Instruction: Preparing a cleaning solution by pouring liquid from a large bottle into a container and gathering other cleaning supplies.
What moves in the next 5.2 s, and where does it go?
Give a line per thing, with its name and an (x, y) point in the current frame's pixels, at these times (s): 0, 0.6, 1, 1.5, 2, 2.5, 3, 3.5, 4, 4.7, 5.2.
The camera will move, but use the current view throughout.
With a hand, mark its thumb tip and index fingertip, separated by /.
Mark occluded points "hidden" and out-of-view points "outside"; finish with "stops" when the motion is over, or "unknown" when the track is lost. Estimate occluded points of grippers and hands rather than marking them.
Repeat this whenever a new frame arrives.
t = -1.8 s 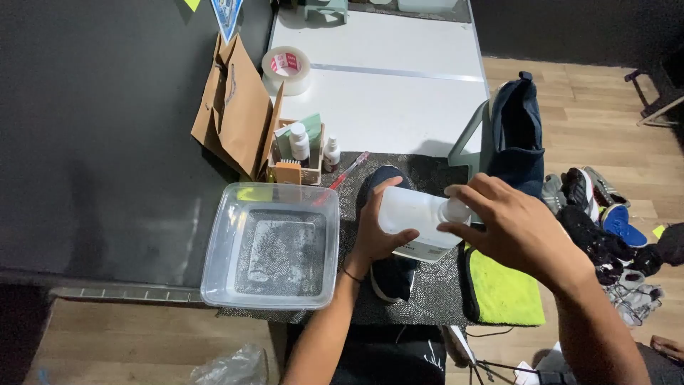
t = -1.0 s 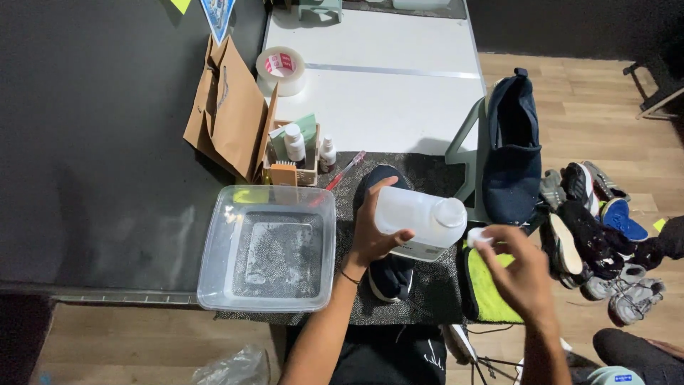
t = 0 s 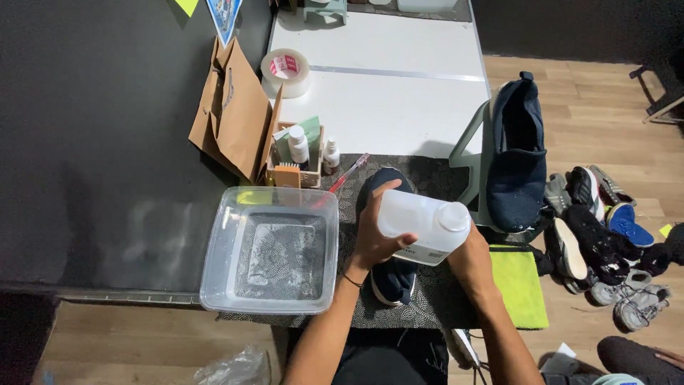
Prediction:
small translucent inner bottle plug: (455, 215) (455, 215) (451, 214) (452, 215) (451, 215) (450, 216) (450, 216) (464, 230) (475, 241) hidden hidden
right hand: (445, 233)/(456, 212) (460, 224)/(453, 201) (460, 226)/(461, 221) (465, 221)/(467, 218) (468, 218)/(477, 217) (470, 217)/(479, 217) (467, 219)/(469, 223) (506, 196)/(491, 176) (470, 248)/(470, 230) (448, 232)/(446, 229) (444, 240)/(448, 226)

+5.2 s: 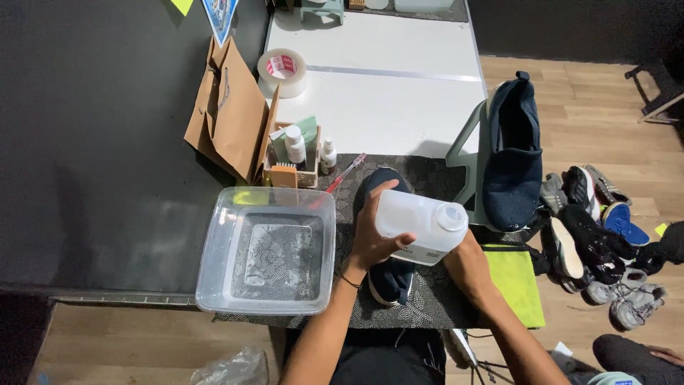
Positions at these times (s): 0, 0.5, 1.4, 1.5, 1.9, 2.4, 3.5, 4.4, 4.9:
large translucent shoe cleaner bottle: (420, 227) (419, 226) (419, 225) (419, 224) (449, 231) (394, 262) (289, 250) (240, 273) (257, 267)
white screw cap: hidden hidden hidden hidden hidden (442, 217) (437, 195) (313, 209) (324, 210)
left hand: (414, 246)/(392, 182) (415, 244)/(392, 180) (413, 243)/(390, 181) (410, 245)/(389, 178) (443, 264)/(409, 180) (393, 314)/(344, 221) (305, 284)/(234, 221) (260, 300)/(187, 259) (277, 300)/(201, 250)
right hand: (440, 241)/(444, 227) (444, 229)/(439, 224) (422, 252)/(446, 202) (422, 250)/(447, 203) (445, 259)/(481, 213) (406, 294)/(432, 221) (433, 203)/(435, 178) (312, 230)/(306, 191) (320, 232)/(316, 194)

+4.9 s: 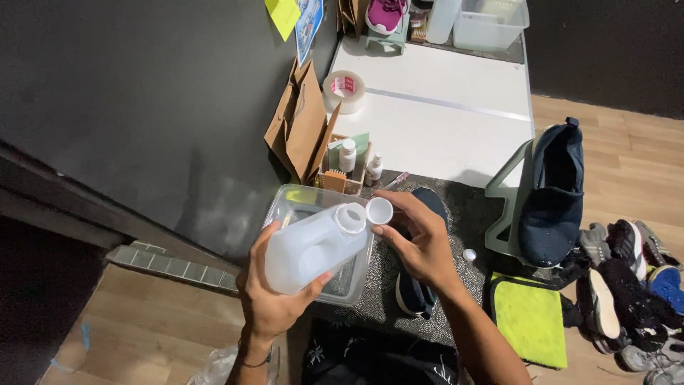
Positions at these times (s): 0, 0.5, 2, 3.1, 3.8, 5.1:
large translucent shoe cleaner bottle: (315, 249) (308, 256) (303, 264) (294, 265) (270, 267) (287, 262)
white screw cap: (379, 211) (371, 215) (353, 220) (347, 221) (342, 221) (358, 210)
left hand: (327, 280)/(273, 227) (326, 283)/(268, 233) (315, 291)/(271, 234) (307, 290)/(261, 237) (291, 291)/(220, 257) (306, 287)/(241, 244)
right hand: (373, 229)/(375, 196) (366, 231)/(366, 201) (349, 236)/(349, 210) (343, 237)/(341, 212) (343, 232)/(341, 207) (353, 227)/(354, 193)

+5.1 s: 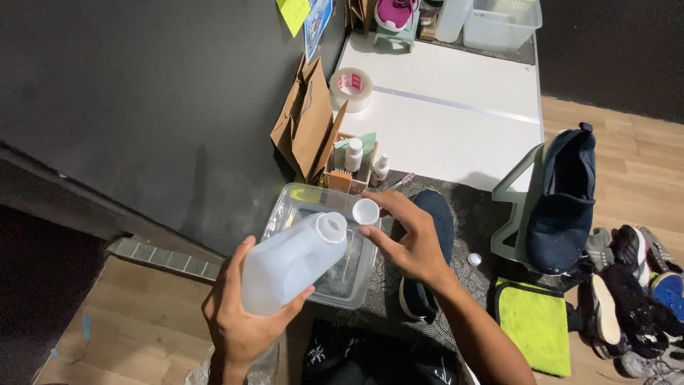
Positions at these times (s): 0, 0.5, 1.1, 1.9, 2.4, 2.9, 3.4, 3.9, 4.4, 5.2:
large translucent shoe cleaner bottle: (292, 263) (302, 260) (303, 262) (300, 262) (299, 261) (285, 259) (280, 256) stops
white screw cap: (366, 212) (366, 216) (363, 219) (353, 223) (351, 224) (351, 222) (343, 220) (339, 229) (337, 234) (344, 234)
left hand: (311, 288)/(246, 244) (317, 282)/(265, 235) (317, 284)/(269, 231) (310, 287)/(271, 229) (309, 287)/(269, 228) (301, 279)/(240, 239) (301, 279)/(232, 244) (297, 280)/(227, 244) stops
right hand: (360, 229)/(362, 195) (360, 234)/(362, 200) (357, 237)/(360, 204) (347, 240)/(347, 213) (346, 241)/(344, 213) (347, 237)/(345, 212) (351, 233)/(336, 216) (346, 240)/(342, 231) (337, 248)/(330, 228) (338, 242)/(345, 226)

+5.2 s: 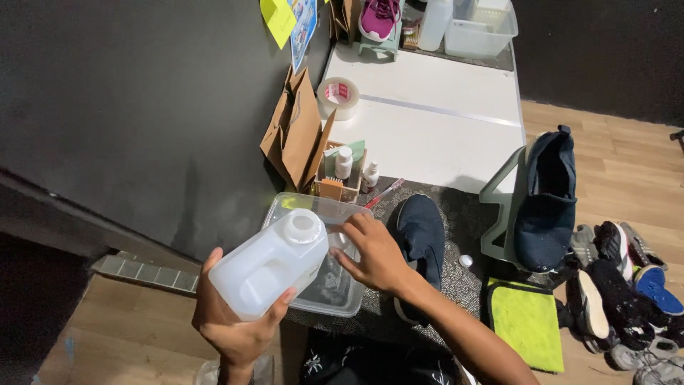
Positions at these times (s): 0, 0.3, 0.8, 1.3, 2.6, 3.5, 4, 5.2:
large translucent shoe cleaner bottle: (269, 265) (275, 265) (313, 272) (354, 272) (389, 265) (405, 270) (414, 278) (434, 291)
white screw cap: (337, 242) (355, 240) (463, 270) (457, 303) (469, 305) stops
small translucent inner bottle plug: (465, 261) (465, 261) (465, 261) (465, 261) (494, 239) (458, 240) (470, 249) (488, 264)
left hand: (290, 295)/(219, 257) (296, 293)/(225, 255) (335, 304)/(267, 254) (368, 302)/(314, 250) (397, 296)/(348, 232) (410, 301)/(358, 236) (423, 309)/(367, 248) (443, 324)/(386, 260)
right hand: (331, 250)/(338, 234) (356, 241)/(344, 238) (458, 268)/(460, 265) (451, 314)/(459, 291) (494, 250)/(493, 239) (472, 242)/(458, 229) (473, 242)/(438, 249) (491, 253)/(442, 249)

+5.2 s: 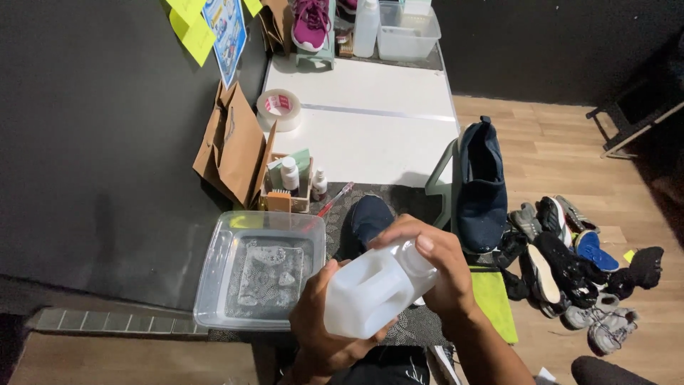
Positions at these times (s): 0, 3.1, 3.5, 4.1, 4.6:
large translucent shoe cleaner bottle: (377, 289) (401, 171) (390, 169) stops
small translucent inner bottle plug: (418, 255) (424, 161) (415, 157) stops
left hand: (393, 319)/(330, 265) (393, 342)/(401, 346) (389, 309)/(391, 301) (378, 302)/(379, 291) (377, 303)/(378, 290)
right hand: (421, 243)/(380, 246) (396, 177)/(429, 161) (391, 179)/(416, 153) (396, 184)/(407, 151) (398, 186)/(427, 157)

